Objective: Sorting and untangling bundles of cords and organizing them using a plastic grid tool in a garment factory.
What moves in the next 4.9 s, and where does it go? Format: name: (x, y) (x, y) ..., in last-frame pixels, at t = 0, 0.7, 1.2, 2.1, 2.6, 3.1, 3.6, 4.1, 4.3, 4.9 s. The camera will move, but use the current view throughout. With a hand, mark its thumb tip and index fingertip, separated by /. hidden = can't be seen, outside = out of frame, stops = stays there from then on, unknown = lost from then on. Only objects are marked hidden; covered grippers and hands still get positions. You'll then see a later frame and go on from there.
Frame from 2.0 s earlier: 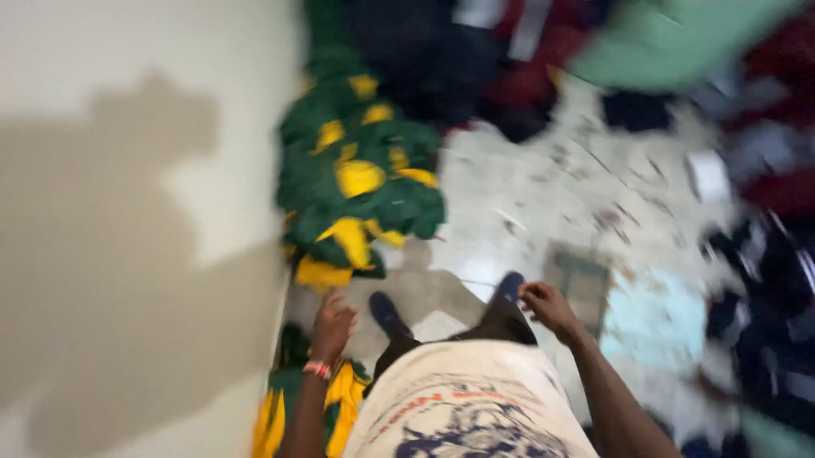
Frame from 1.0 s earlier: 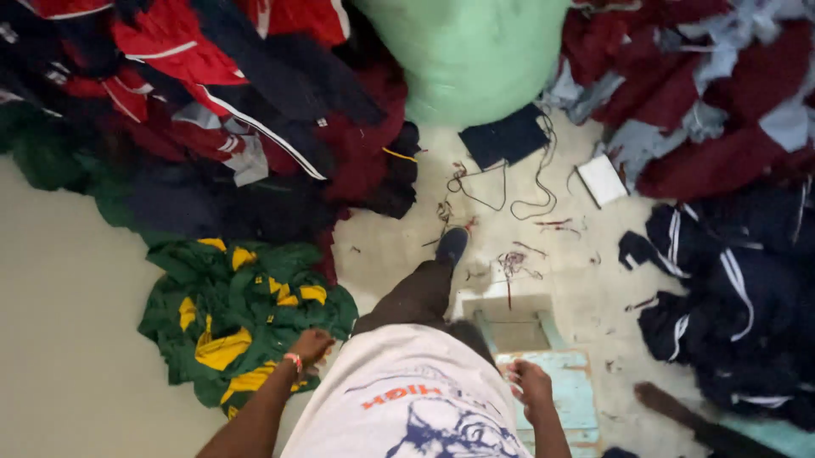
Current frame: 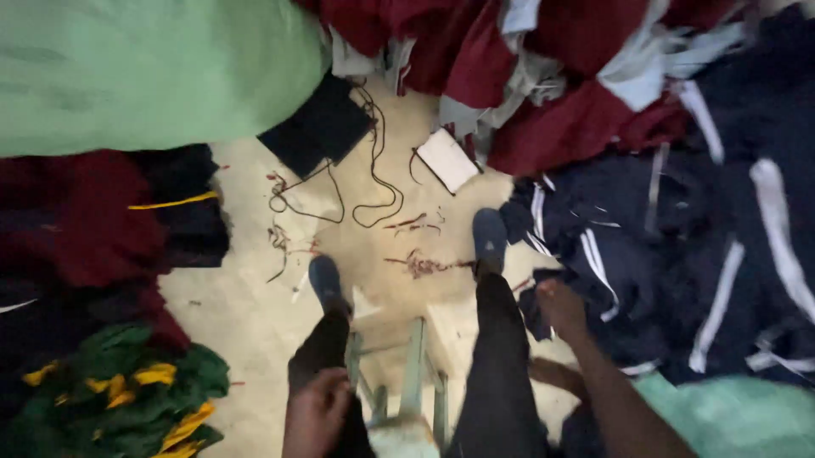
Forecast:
white cord bundle on black winder: (447, 160) (558, 126) (491, 170) (471, 199) (515, 177) (488, 187) (457, 157) (415, 167) (419, 166) (449, 219)
long thin metal needle: hidden hidden (478, 200) hidden hidden (431, 259) (432, 236) (475, 223) (498, 214) (636, 171)
left hand: (345, 389)/(346, 378) (471, 302)/(464, 277) (430, 220)/(436, 185) (423, 234)/(423, 219) (423, 254)/(432, 228) (419, 233)/(394, 214) (394, 213)/(404, 209) (355, 207)/(356, 204) (358, 210)/(358, 203) (383, 276)/(386, 238)
right hand: (540, 291)/(543, 292) (543, 160)/(565, 144) (457, 230)/(477, 211) (445, 235)/(452, 230) (473, 209)/(480, 202) (484, 320)/(448, 242) (422, 249)/(437, 236) (471, 196)/(478, 201) (498, 182)/(493, 189) (679, 140)/(667, 140)

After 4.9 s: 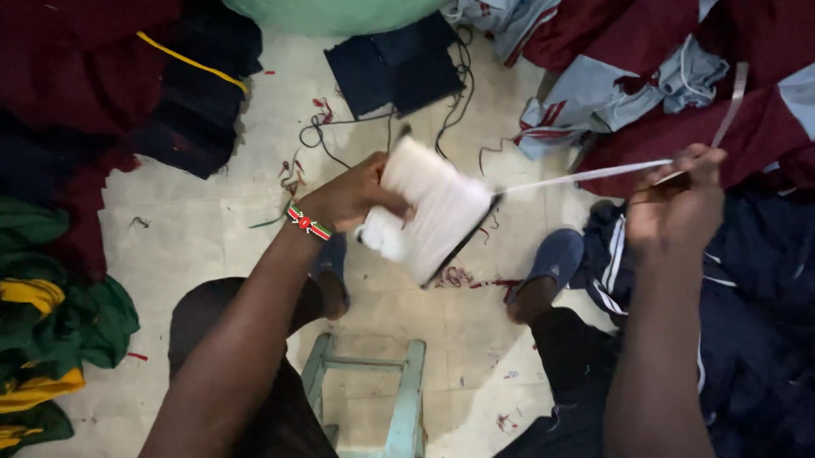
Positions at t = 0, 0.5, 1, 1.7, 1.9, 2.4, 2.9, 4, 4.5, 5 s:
white cord bundle on black winder: (428, 210) (418, 200) (419, 233) (416, 234) (418, 234) (428, 236) (419, 229) (452, 178) (451, 177) (447, 190)
long thin metal needle: (670, 177) (742, 195) (661, 172) (545, 138) (510, 128) (523, 125) (477, 148) (490, 148) (490, 146) (476, 140)
left hand: (403, 214)/(410, 179) (404, 205)/(412, 171) (426, 201)/(431, 187) (426, 182)/(429, 194) (428, 182)/(422, 174) (422, 157)/(444, 191) (385, 124)/(402, 170) (447, 183)/(446, 181) (442, 185)/(444, 185) (455, 201)/(435, 203)
right hand: (722, 153)/(704, 155) (797, 175)/(780, 165) (502, 179)/(499, 188) (475, 213)/(499, 199) (480, 198)/(523, 186) (483, 191)/(526, 183) (457, 231)/(496, 201) (450, 195)/(491, 186) (449, 194)/(491, 183) (450, 208)/(489, 190)

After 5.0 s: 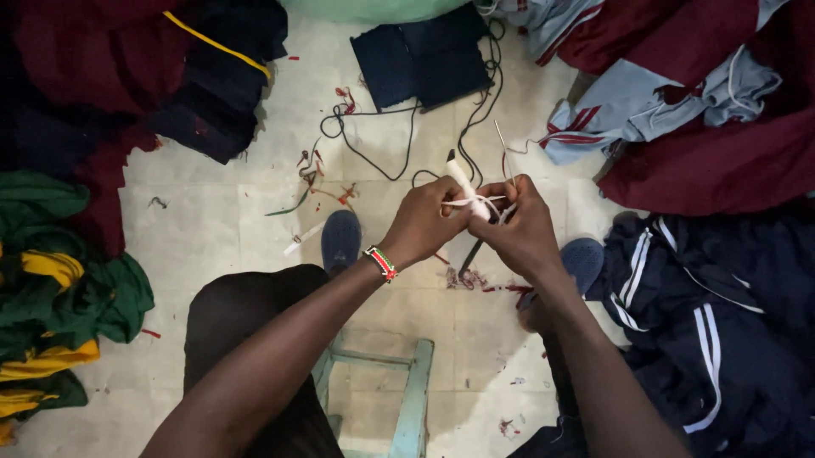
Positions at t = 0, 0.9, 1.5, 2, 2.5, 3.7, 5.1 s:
white cord bundle on black winder: (469, 197) (484, 218) (499, 224) (531, 199) (516, 202) (462, 162) (462, 163)
long thin metal needle: (503, 149) (559, 123) (611, 124) (655, 124) (612, 116) (544, 169) (478, 206)
left hand: (475, 209)/(455, 209) (482, 241)/(472, 232) (494, 226)/(490, 219) (446, 199)/(438, 199) (486, 207)/(494, 204) (424, 160)/(436, 180) (440, 183)/(431, 202)
right hand: (470, 216)/(512, 201) (484, 188)/(530, 170) (518, 193)/(542, 177) (588, 173)/(618, 161) (547, 182)/(582, 167) (518, 181)/(512, 185) (485, 214)/(488, 203)

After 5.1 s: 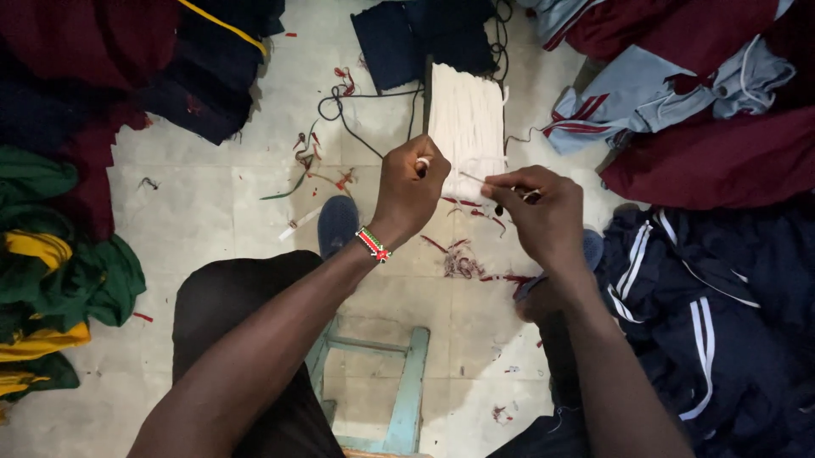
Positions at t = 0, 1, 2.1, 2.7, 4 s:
white cord bundle on black winder: (466, 134) (482, 138) (495, 154) (537, 159) (448, 282)
long thin metal needle: (481, 182) (478, 191) (491, 190) (514, 183) hidden
left hand: (441, 156)/(430, 177) (439, 154)/(455, 152) (469, 174)/(468, 174) (479, 166)/(481, 164) (403, 232)/(398, 212)
right hand: (489, 190)/(493, 179) (487, 197)/(488, 192) (497, 164)/(494, 171) (542, 172)/(571, 154) (429, 237)/(437, 194)

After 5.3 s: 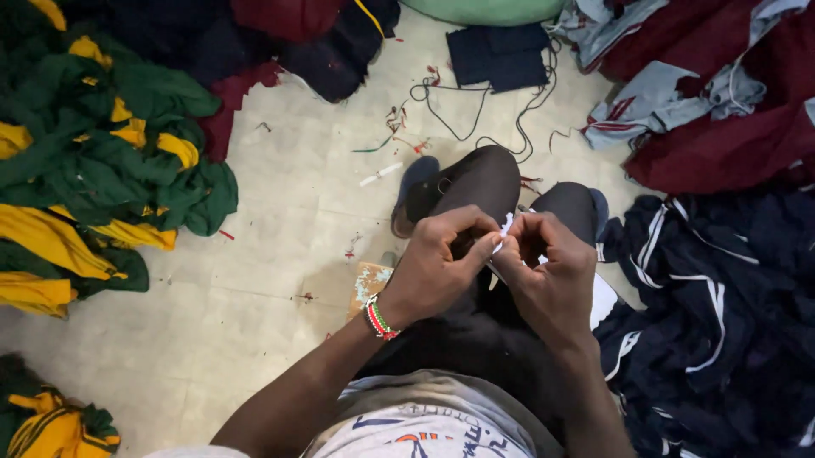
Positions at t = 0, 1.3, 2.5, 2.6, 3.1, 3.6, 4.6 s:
white cord bundle on black winder: (567, 280) (558, 273) (556, 272) (556, 274) (558, 272) (550, 283) (557, 282)
left hand: (496, 233)/(502, 238) (485, 243)/(488, 237) (491, 243)/(488, 235) (493, 247)/(483, 238) (480, 239)/(477, 242) (488, 238)/(494, 243) (490, 233)/(496, 228)
right hand: (501, 236)/(504, 247) (491, 247)/(489, 251) (488, 249)/(483, 252) (484, 248)/(479, 251) (488, 239)/(480, 242) (490, 243)/(494, 251) (494, 252)/(495, 256)

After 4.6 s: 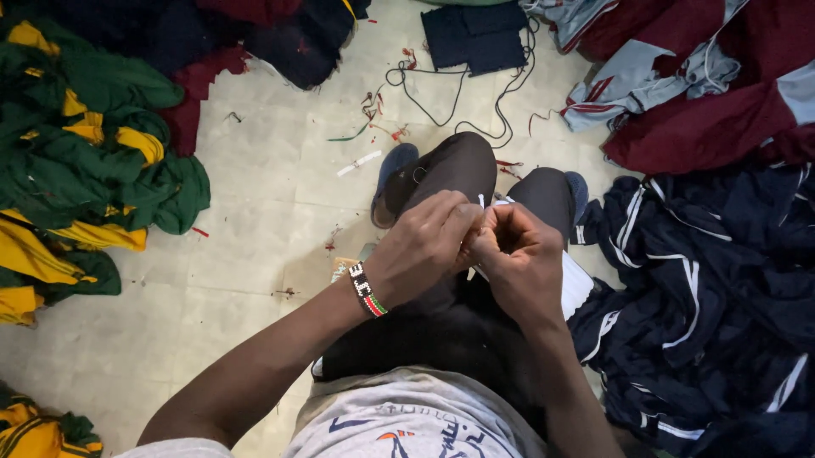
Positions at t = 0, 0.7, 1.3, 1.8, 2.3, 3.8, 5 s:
white cord bundle on black winder: (540, 265) (533, 258) (532, 258) (527, 255) (519, 254) (503, 259) (492, 264)
left hand: (471, 218)/(477, 213) (473, 229)/(471, 234) (471, 226)/(471, 229) (476, 221)/(481, 214) (471, 212)/(478, 214) (434, 216)/(426, 230) (414, 212)/(416, 180)
right hand: (476, 237)/(477, 241) (475, 228)/(474, 236) (476, 237)/(475, 241) (485, 220)/(481, 225) (493, 213)/(486, 217) (494, 207)/(502, 194) (428, 214)/(423, 185)

